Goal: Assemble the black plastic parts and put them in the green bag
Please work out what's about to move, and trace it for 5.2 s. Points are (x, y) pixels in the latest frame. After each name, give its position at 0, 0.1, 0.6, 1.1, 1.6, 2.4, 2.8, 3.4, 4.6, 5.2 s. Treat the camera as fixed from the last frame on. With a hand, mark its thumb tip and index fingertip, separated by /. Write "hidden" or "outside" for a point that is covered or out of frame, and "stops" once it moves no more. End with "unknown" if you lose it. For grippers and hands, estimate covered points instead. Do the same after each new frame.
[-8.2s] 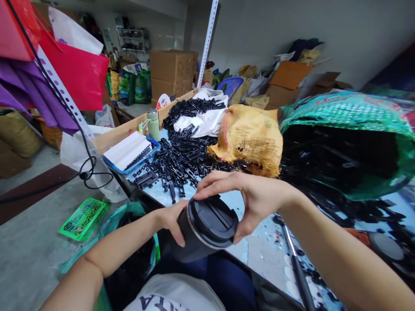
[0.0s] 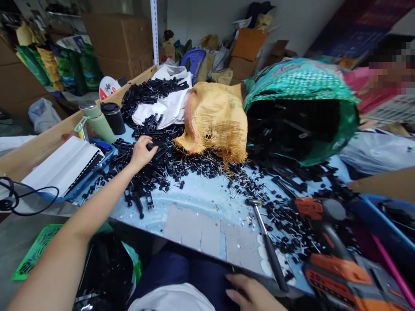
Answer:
black plastic channel bar: hidden (165, 161) (193, 227) (192, 229) (196, 227) (207, 231) (214, 230) (214, 221) (201, 227) (195, 224)
black plastic hinge arm: hidden hidden hidden hidden (229, 236) (237, 261) (246, 260) (243, 252) (257, 265) (232, 257)
short black plastic link: hidden hidden hidden hidden hidden hidden hidden hidden (203, 218) (204, 231)
left hand: (156, 148)/(154, 147) (166, 164)/(163, 161) (192, 229)/(191, 226) (192, 234)/(195, 229) (194, 231)/(195, 229) (207, 234)/(212, 219) (212, 233)/(218, 218) (210, 222)/(217, 211) (219, 222)/(216, 214) (215, 260)/(213, 229)
right hand: (227, 286)/(222, 274) (223, 274)/(217, 262) (218, 157)/(218, 154) (215, 158)/(220, 157) (221, 232)/(225, 215) (217, 235)/(211, 214) (220, 236)/(217, 213) (215, 231)/(216, 211) (243, 256)/(229, 234) (220, 253)/(223, 248)

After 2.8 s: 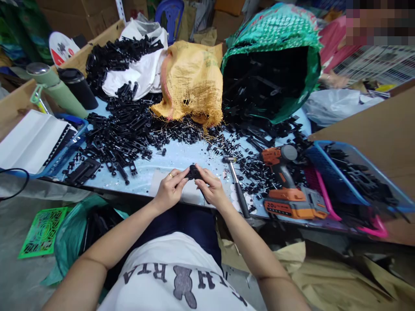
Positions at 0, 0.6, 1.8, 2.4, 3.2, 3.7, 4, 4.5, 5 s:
black plastic channel bar: (186, 175) (188, 170) (179, 179) (176, 181) (182, 178) stops
black plastic hinge arm: (196, 175) (200, 174) (211, 183) (203, 195) (208, 184) (206, 186) stops
short black plastic link: hidden hidden (183, 175) (187, 188) (169, 187) stops
black-headed metal pin: hidden hidden hidden hidden hidden (218, 151) (208, 166) (196, 179) hidden
left hand: (187, 180)/(192, 168) (186, 173)/(192, 165) (195, 174)/(194, 169) (195, 205)/(194, 184) (170, 155)/(170, 153) (167, 169)/(164, 167) (169, 175)/(171, 173) (166, 178)/(170, 174) (192, 192)/(194, 178)
right hand: (195, 183)/(192, 166) (191, 181)/(192, 165) (213, 194)/(204, 183) (199, 200)/(203, 197) (207, 176)/(209, 174) (218, 153)/(217, 151) (208, 168)/(207, 165) (199, 181)/(195, 179) (199, 189)/(195, 181)

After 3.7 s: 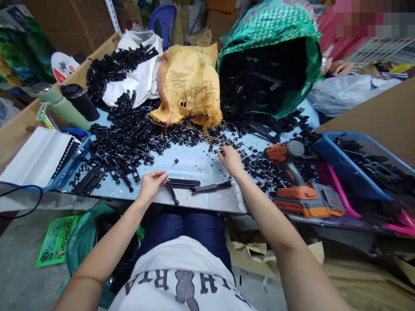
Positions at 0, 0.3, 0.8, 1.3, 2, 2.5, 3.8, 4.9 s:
black plastic hinge arm: (211, 187) (211, 187) (211, 187) (207, 188) (215, 188) (215, 188) (215, 188) (203, 192)
black-headed metal pin: (220, 150) (210, 167) (199, 181) hidden hidden hidden hidden hidden
left hand: (168, 173)/(166, 172) (171, 179)/(172, 177) (168, 182)/(172, 178) (196, 194)/(196, 181) (176, 195)/(171, 199) (176, 194)/(171, 201) (174, 193)/(171, 195) (192, 190)/(187, 183)
right hand: (220, 152)/(219, 150) (209, 169)/(208, 166) (201, 183)/(198, 182) (202, 191)/(198, 183) (180, 191)/(175, 186) (178, 187)/(176, 185) (180, 186)/(166, 178) (207, 196)/(217, 190)

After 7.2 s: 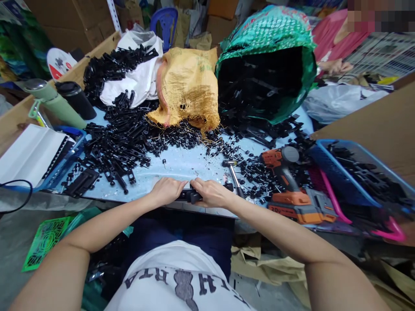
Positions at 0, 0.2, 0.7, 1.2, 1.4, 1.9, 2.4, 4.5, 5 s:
black plastic channel bar: (183, 194) (184, 184) (179, 178) (177, 176) (177, 177) (173, 212) (211, 221) (183, 154) (183, 154)
black plastic hinge arm: (196, 197) (196, 189) (199, 166) (197, 165) (200, 170) (199, 222) (223, 230) (184, 158) (184, 158)
small black-handled hammer: (235, 180) (235, 180) (235, 170) (232, 167) (232, 170) (235, 179) stops
black plastic hinge arm: hidden hidden hidden hidden hidden hidden hidden (193, 194) (202, 201)
left hand: (186, 182)/(179, 190) (185, 175)/(177, 178) (175, 182)/(182, 175) (179, 177)/(174, 174) (179, 172)/(169, 175) (176, 211)/(166, 210) (210, 224)/(212, 202) unknown
right hand: (192, 202)/(190, 187) (192, 194)/(191, 176) (236, 179)/(236, 169) (231, 178)/(230, 168) (217, 178)/(220, 162) (206, 247)/(218, 225) (203, 191)/(193, 185) (196, 181)/(207, 175) (196, 185)/(203, 175)

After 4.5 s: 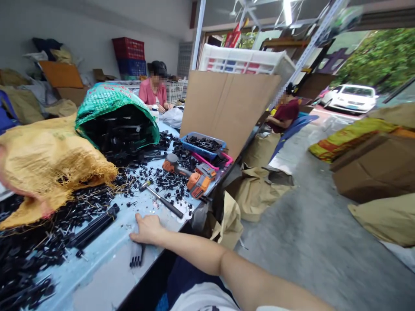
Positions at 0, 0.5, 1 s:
black plastic hinge arm: (137, 253) (150, 249) (128, 239)
right hand: (129, 239)/(138, 220) (133, 242)/(134, 225) (134, 245)/(124, 236)

